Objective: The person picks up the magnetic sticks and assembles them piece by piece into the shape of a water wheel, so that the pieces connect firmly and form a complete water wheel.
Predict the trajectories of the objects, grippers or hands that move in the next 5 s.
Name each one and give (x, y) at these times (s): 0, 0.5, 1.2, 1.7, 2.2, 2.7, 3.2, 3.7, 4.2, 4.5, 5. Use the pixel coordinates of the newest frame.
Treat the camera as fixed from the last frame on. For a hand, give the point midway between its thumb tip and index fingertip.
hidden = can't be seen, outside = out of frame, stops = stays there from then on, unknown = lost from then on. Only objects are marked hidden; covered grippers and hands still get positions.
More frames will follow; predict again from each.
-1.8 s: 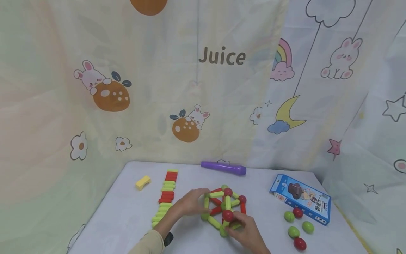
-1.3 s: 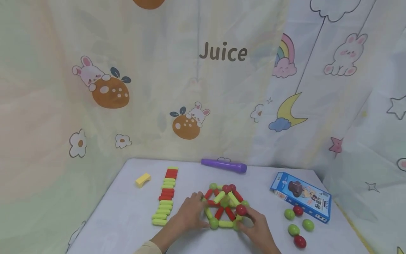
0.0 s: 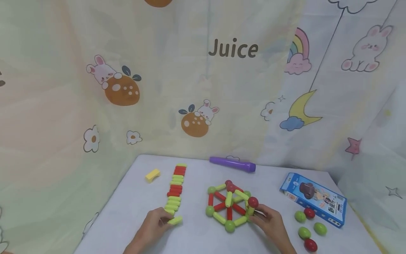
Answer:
lime green magnetic stick: (175, 221) (220, 217) (228, 218) (229, 219) (230, 219) hidden hidden hidden hidden (233, 223) (233, 224)
red magnetic ball: (310, 245) (310, 245) (310, 245) (308, 244) (308, 238) (229, 214) (230, 211) (229, 210) (230, 211) (233, 214) (234, 215)
left hand: (175, 225) (223, 220) (235, 219) (234, 219) (217, 217) (217, 218) (217, 218) (229, 211) (218, 215) (214, 218) (167, 211)
right hand: (252, 212) (251, 212) (258, 214) (311, 238) (305, 241) (233, 215) (233, 212) (234, 211) (237, 218) (251, 224) (257, 215)

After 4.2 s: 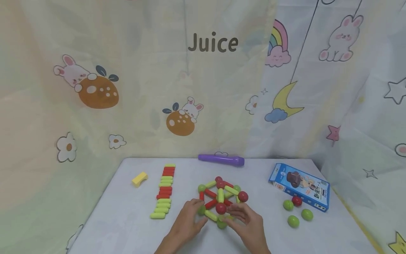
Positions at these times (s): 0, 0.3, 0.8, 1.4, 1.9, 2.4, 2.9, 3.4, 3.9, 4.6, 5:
lime green magnetic stick: hidden (224, 219) (225, 220) (225, 220) (225, 220) (225, 220) (225, 220) (225, 220) (225, 220) (231, 215) (237, 208)
lime green magnetic stick: (158, 216) (158, 216) (157, 215) (174, 213) (207, 191) (210, 190) (210, 190) (210, 190) (210, 190) (210, 193) (213, 199)
lime green magnetic stick: (161, 210) (161, 210) (161, 210) (161, 210) (161, 210) (161, 210) (164, 211) (185, 211) (203, 208) (208, 212) (218, 219)
red magnetic ball: (221, 208) (224, 211) (225, 211) (225, 211) (225, 211) (225, 211) (225, 211) (225, 211) (225, 211) (231, 207) (238, 201)
left hand: (210, 213) (206, 217) (156, 215) (174, 217) (207, 194) (209, 193) (165, 214) (187, 214) (205, 211) (208, 210) (214, 221)
right hand: (228, 214) (242, 219) (247, 209) (245, 208) (243, 208) (243, 208) (243, 208) (244, 208) (244, 208) (256, 202) (292, 220)

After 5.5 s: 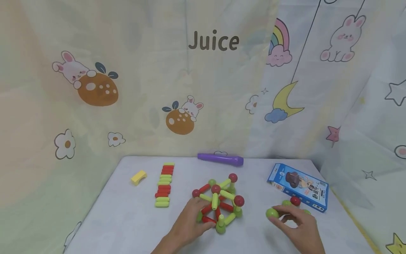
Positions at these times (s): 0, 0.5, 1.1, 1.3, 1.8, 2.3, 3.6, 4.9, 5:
lime green magnetic stick: (162, 205) (162, 205) (162, 205) (162, 205) (162, 205) (161, 204) (206, 197) stops
green magnetic ball: (272, 214) (222, 215) stops
left hand: (217, 217) (219, 214) (222, 215) (218, 215) (202, 221) (159, 208) (205, 200) (162, 204) (166, 204)
right hand: (271, 214) (222, 215) (222, 215) (225, 215) (239, 209) (238, 208) (241, 210) stops

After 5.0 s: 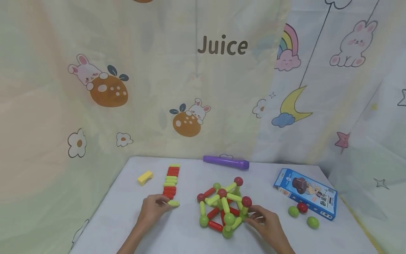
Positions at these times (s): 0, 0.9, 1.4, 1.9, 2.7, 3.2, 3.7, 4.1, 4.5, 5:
lime green magnetic stick: (245, 210) (245, 210) (245, 210) (245, 208) (238, 189) (238, 189) (238, 189) (242, 192) (244, 201) (239, 210)
lime green magnetic stick: (225, 205) (225, 205) (225, 205) (226, 205) (232, 197) (232, 197) (232, 198) (231, 199) (227, 199) (219, 196)
lime green magnetic stick: (228, 227) (228, 227) (228, 227) (230, 227) hidden hidden (242, 212) (240, 215) (231, 218) (216, 216)
lime green magnetic stick: (213, 199) (213, 199) (213, 199) (214, 200) (222, 203) (221, 203) (221, 203) (220, 201) (215, 195) (210, 188)
lime green magnetic stick: (173, 203) (203, 213) (203, 213) (204, 213) hidden hidden hidden hidden (207, 212) (200, 198)
red magnetic ball: (246, 202) (246, 202) (246, 202) (246, 200) (239, 182) (239, 182) (239, 182) (243, 185) (246, 192) (241, 202)
green magnetic ball: (229, 219) (229, 219) (229, 219) (230, 218) (244, 204) (244, 204) (244, 205) (242, 207) (232, 211) (216, 208)
green magnetic ball: (313, 222) (313, 222) (313, 222) (314, 221) (227, 221) (222, 216) (222, 217) (218, 214) (206, 204) (199, 190)
left hand: (172, 205) (208, 212) (206, 214) (207, 218) (217, 224) (216, 225) (217, 221) (215, 214) (206, 209) (203, 206)
right hand: (248, 216) (250, 216) (302, 210) (312, 221) (228, 223) (223, 219) (249, 212) (241, 222) (232, 227) (236, 225)

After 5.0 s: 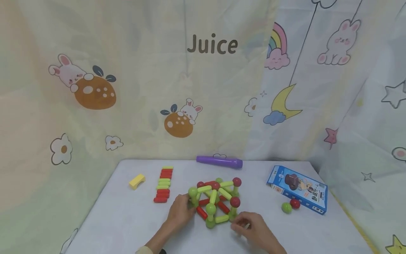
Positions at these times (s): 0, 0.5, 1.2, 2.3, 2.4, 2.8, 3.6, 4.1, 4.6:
red magnetic stick: (160, 200) (161, 201) (161, 201) (199, 199) stops
left hand: (197, 207) (174, 198) (157, 205) (196, 197) (196, 197) (198, 197) (195, 198) (159, 197) (157, 199)

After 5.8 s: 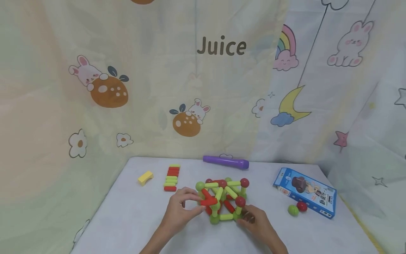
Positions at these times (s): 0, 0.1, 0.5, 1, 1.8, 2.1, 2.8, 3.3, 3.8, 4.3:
lime green magnetic stick: (239, 210) (239, 210) (239, 210) (238, 210) (238, 210) (238, 210) (238, 210) (238, 211) (225, 219) (210, 214)
lime green magnetic stick: (219, 193) (219, 193) (219, 193) (219, 191) (220, 191) (220, 192) (219, 191) (219, 194) (213, 191) (213, 185)
lime green magnetic stick: (215, 213) (215, 213) hidden hidden hidden hidden hidden (214, 212) (204, 205) (202, 192)
lime green magnetic stick: (212, 185) (212, 185) (212, 185) (212, 184) (212, 184) (212, 184) (212, 184) (211, 185) (212, 181) (219, 177)
red magnetic ball: (240, 202) (240, 202) (240, 202) (240, 202) (240, 202) (240, 202) (240, 202) (240, 202) (226, 210) (213, 206)
green magnetic ball: (216, 207) (216, 207) (216, 207) (215, 205) (215, 205) (215, 205) (215, 204) (214, 204) (203, 197) (202, 184)
green magnetic ball: (200, 186) (200, 186) (200, 185) (200, 185) (200, 185) (200, 184) (200, 185) (200, 186) (202, 176) (214, 169)
red magnetic stick: (207, 194) (207, 194) hidden hidden hidden hidden hidden (207, 195) (202, 186) (208, 176)
red magnetic stick: (209, 202) (215, 203) (226, 202) (228, 199) (229, 202) (229, 202) (228, 202) (227, 202) (214, 203) (206, 194)
left hand: (206, 204) (212, 205) (223, 204) (227, 202) (228, 202) (226, 203) (225, 205) (210, 219) (206, 214) (204, 199)
right hand: (239, 218) (239, 218) (238, 218) (238, 218) (239, 218) (239, 218) (238, 217) (237, 219) (226, 229) (209, 229)

